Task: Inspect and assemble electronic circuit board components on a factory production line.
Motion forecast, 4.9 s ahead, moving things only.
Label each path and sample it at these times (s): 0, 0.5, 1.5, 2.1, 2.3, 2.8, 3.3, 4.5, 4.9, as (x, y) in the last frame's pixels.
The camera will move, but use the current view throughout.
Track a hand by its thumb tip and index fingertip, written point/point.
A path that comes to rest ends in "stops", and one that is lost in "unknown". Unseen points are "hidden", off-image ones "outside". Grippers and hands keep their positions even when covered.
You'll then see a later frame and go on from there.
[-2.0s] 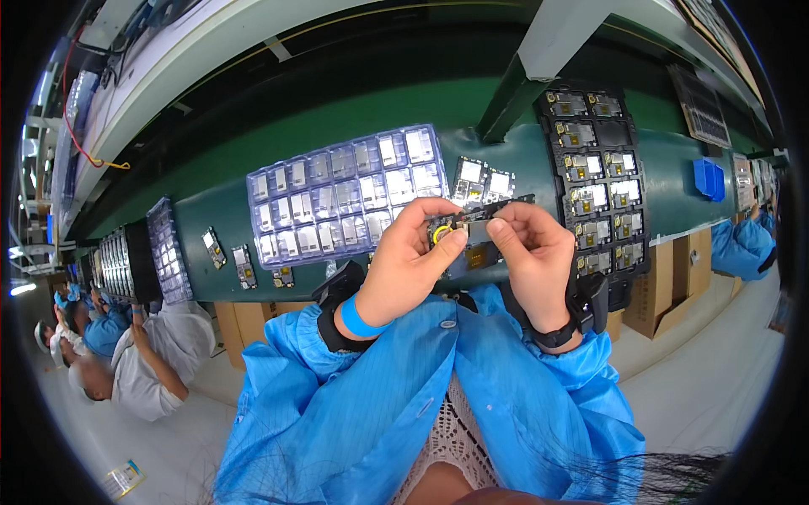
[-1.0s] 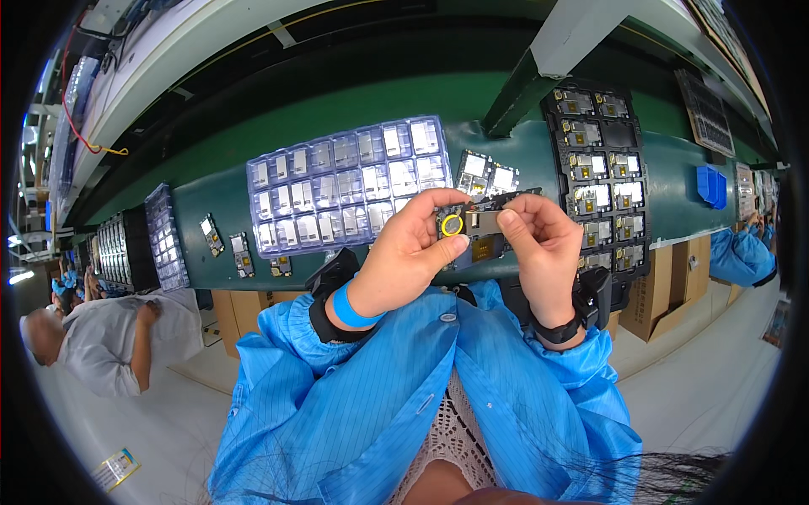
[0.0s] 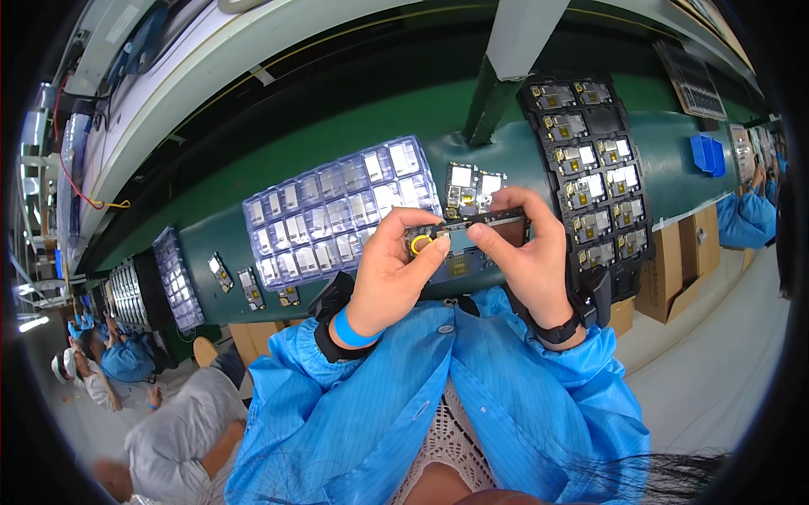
circuit board with yellow ring: (468, 237) (509, 221) (603, 122) stops
empty black plastic tray: hidden hidden hidden hidden (588, 286) (559, 291) (588, 307) (611, 192) (603, 195)
small metal shield cover: (460, 239) (508, 217) hidden hidden hidden hidden hidden hidden hidden
left hand: (446, 247)/(441, 225) (496, 224)/(489, 205) (485, 199)/(481, 185) (485, 216)/(484, 209) (483, 217)/(481, 209) (489, 246)/(488, 241) (499, 279)/(497, 274) (540, 187)/(541, 180) (533, 166)/(528, 161)
right hand: (478, 234)/(503, 203) (519, 221)/(533, 204) (621, 125)/(622, 119) (613, 132)/(628, 128) (658, 178)/(668, 181) (542, 323)/(544, 333) (579, 350)/(584, 357) (571, 230)/(567, 224) (638, 292)/(636, 301)

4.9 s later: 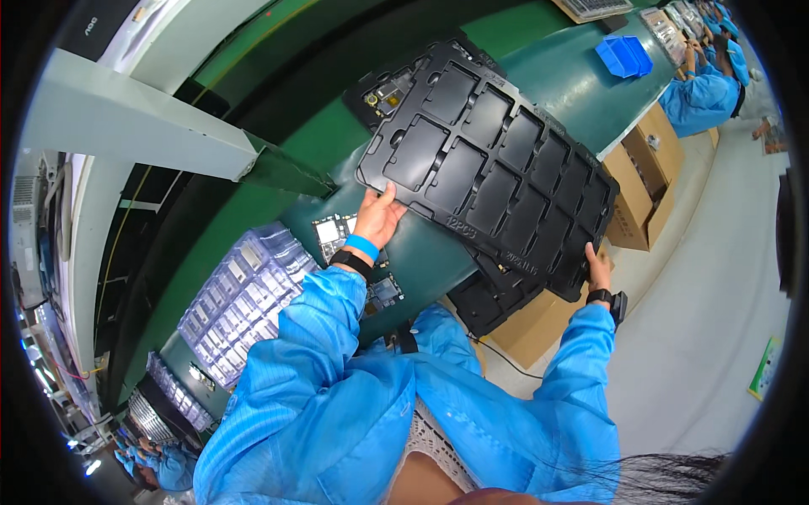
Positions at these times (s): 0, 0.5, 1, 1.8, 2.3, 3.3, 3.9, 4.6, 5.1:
empty black plastic tray: (496, 170) (487, 173) (486, 168) (492, 149) (541, 197) (460, 139) (452, 159) (428, 194) (428, 194)
circuit board with yellow ring: (317, 342) (317, 342) (317, 342) (317, 342) (317, 342) (317, 342) (317, 342) (317, 342) (322, 358)
left hand: (392, 186)/(390, 179) (401, 190)/(396, 173) (412, 193)/(402, 182) (430, 197)/(404, 172) (447, 200)/(446, 177) (414, 267)/(414, 261) (373, 312)/(378, 304) (205, 392)/(207, 383) (219, 386)/(221, 381)
right hand: (590, 247)/(595, 253) (562, 269)/(562, 266) (534, 260)/(544, 270) (533, 282)/(538, 297) (631, 251)/(623, 232) (422, 204)/(433, 171) (426, 194)/(432, 167) (364, 332)/(354, 322) (347, 355)/(349, 352)

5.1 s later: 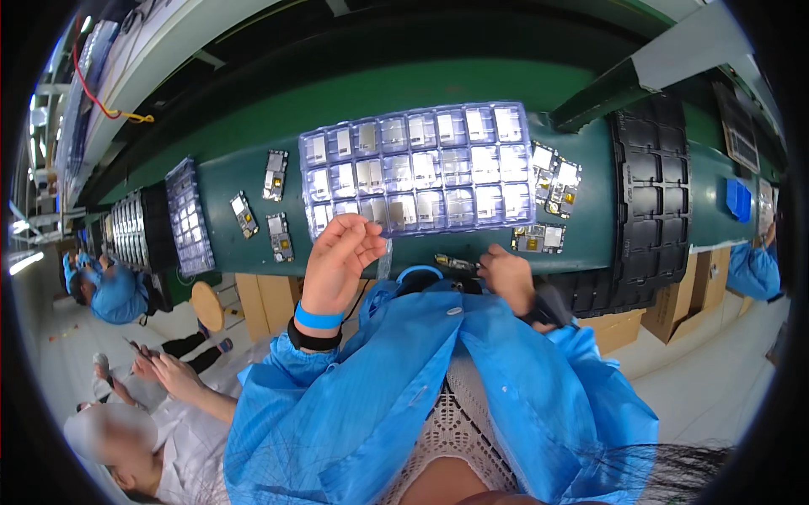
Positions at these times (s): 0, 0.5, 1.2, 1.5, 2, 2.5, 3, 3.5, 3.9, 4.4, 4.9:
circuit board with yellow ring: (460, 264) (404, 186) (419, 166) (502, 160) (545, 221) (549, 207) (553, 206) (552, 202) (553, 198) (554, 197) (565, 210)
small metal shield cover: hidden hidden (525, 142) (498, 186) (560, 214) (535, 198) (535, 200) (534, 195) (536, 200) (535, 199) (536, 206)
left hand: (356, 230)/(364, 225) (379, 234)/(377, 214) (381, 203)/(382, 179) (466, 207)/(463, 186) (506, 226)/(508, 168) (509, 224)/(497, 174) (516, 226)/(506, 176) (519, 224)/(510, 171) (515, 209)/(503, 177) (515, 210)/(504, 182) (521, 212)/(519, 187)
right hand: (486, 274)/(491, 272) (453, 196)/(455, 194) (529, 152)/(528, 134) (518, 189)/(514, 181) (573, 225)/(573, 210) (560, 204)/(561, 192) (560, 202)/(560, 192) (558, 197)/(558, 188) (550, 204)/(555, 194) (553, 203)/(579, 179) (556, 206)/(576, 184)

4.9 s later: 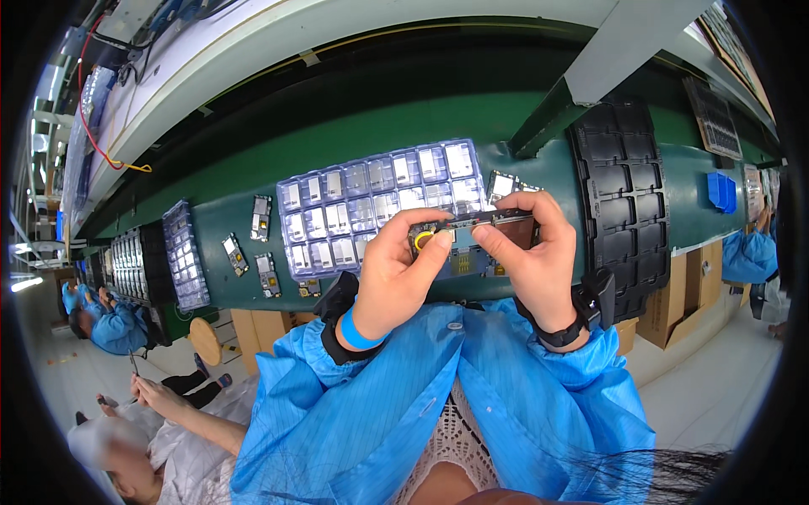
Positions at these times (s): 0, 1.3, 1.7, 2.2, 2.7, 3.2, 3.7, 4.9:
circuit board with yellow ring: (471, 237) (602, 131) (586, 120) (596, 120) stops
circuit board with yellow ring: (500, 266) (500, 266) (500, 266) (500, 266) (500, 267) (453, 259) (401, 235) (449, 230)
left hand: (449, 243)/(447, 221) (468, 222)/(459, 205) (434, 232)/(427, 222) (449, 231)/(445, 223) (427, 222)/(427, 213) (443, 276)/(436, 232) (380, 264)/(371, 224) (437, 259)/(429, 211)
right hand: (483, 234)/(502, 211) (624, 138)/(624, 134) (607, 121)/(612, 118) (605, 122)/(619, 116) (509, 270)/(514, 257) (465, 266)/(461, 253) (465, 172)/(461, 156) (466, 224)/(466, 214)

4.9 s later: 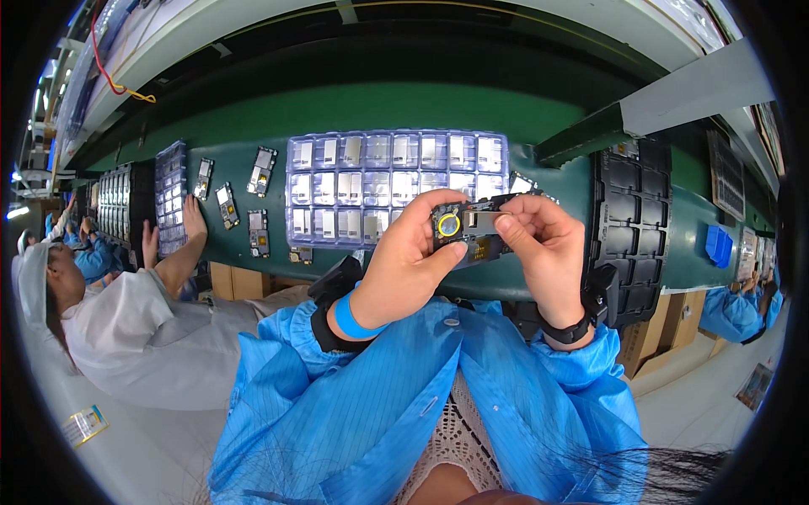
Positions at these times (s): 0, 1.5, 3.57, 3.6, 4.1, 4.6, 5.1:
circuit board with yellow ring: (484, 226) (500, 236) (614, 176) (615, 177) (622, 175) stops
circuit board with yellow ring: (537, 219) (537, 219) (537, 219) (537, 219) (537, 219) (538, 227) (467, 227)
small metal shield cover: (480, 222) (486, 240) hidden hidden hidden hidden hidden
left hand: (467, 255)/(467, 202) (471, 245)/(468, 224) (481, 223)/(475, 212) (481, 223)/(476, 212) (484, 226)/(481, 217) (460, 234)/(458, 225) (442, 247)/(425, 199)
right hand: (502, 223)/(503, 214) (502, 240)/(533, 208) (629, 179)/(635, 176) (628, 180)/(636, 177) (619, 182)/(634, 183) (543, 230)/(560, 216) (516, 225)/(505, 225)

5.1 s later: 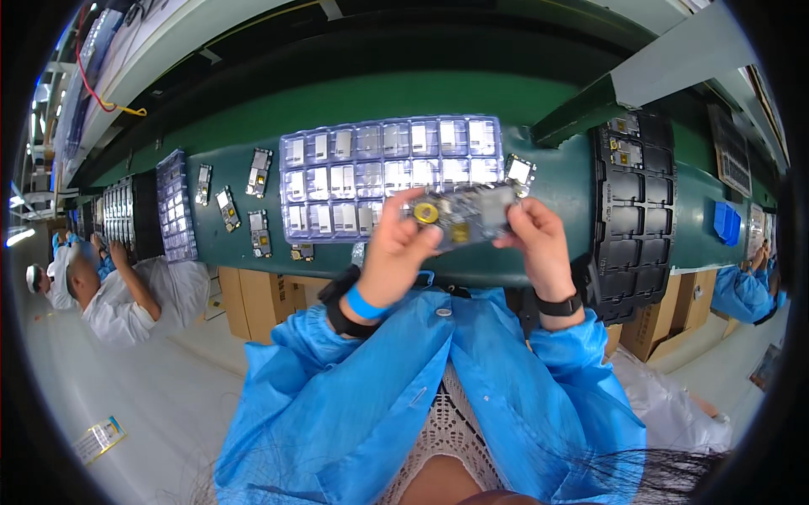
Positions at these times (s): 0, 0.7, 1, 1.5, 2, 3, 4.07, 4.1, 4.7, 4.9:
circuit board with yellow ring: (464, 215) (241, 193) (274, 197) (409, 226) (460, 229) (471, 217) (487, 216) stops
small metal shield cover: hidden hidden (383, 208) (440, 221) (465, 219) (466, 216) (474, 212) stops
left hand: (439, 236)/(420, 188) (235, 237)/(215, 214) (259, 231)/(243, 205) (400, 245)/(387, 192) (442, 248)/(434, 195) (446, 240)/(435, 197) (448, 230)/(432, 201) stops
right hand: (516, 211)/(505, 212) (376, 219)/(374, 201) (387, 222)/(388, 208) (465, 221)/(468, 210) (488, 218)/(490, 214) (487, 214)/(498, 209) (494, 229)/(514, 215) (492, 229)/(510, 214) (481, 241)/(489, 217) (491, 237)/(504, 209)

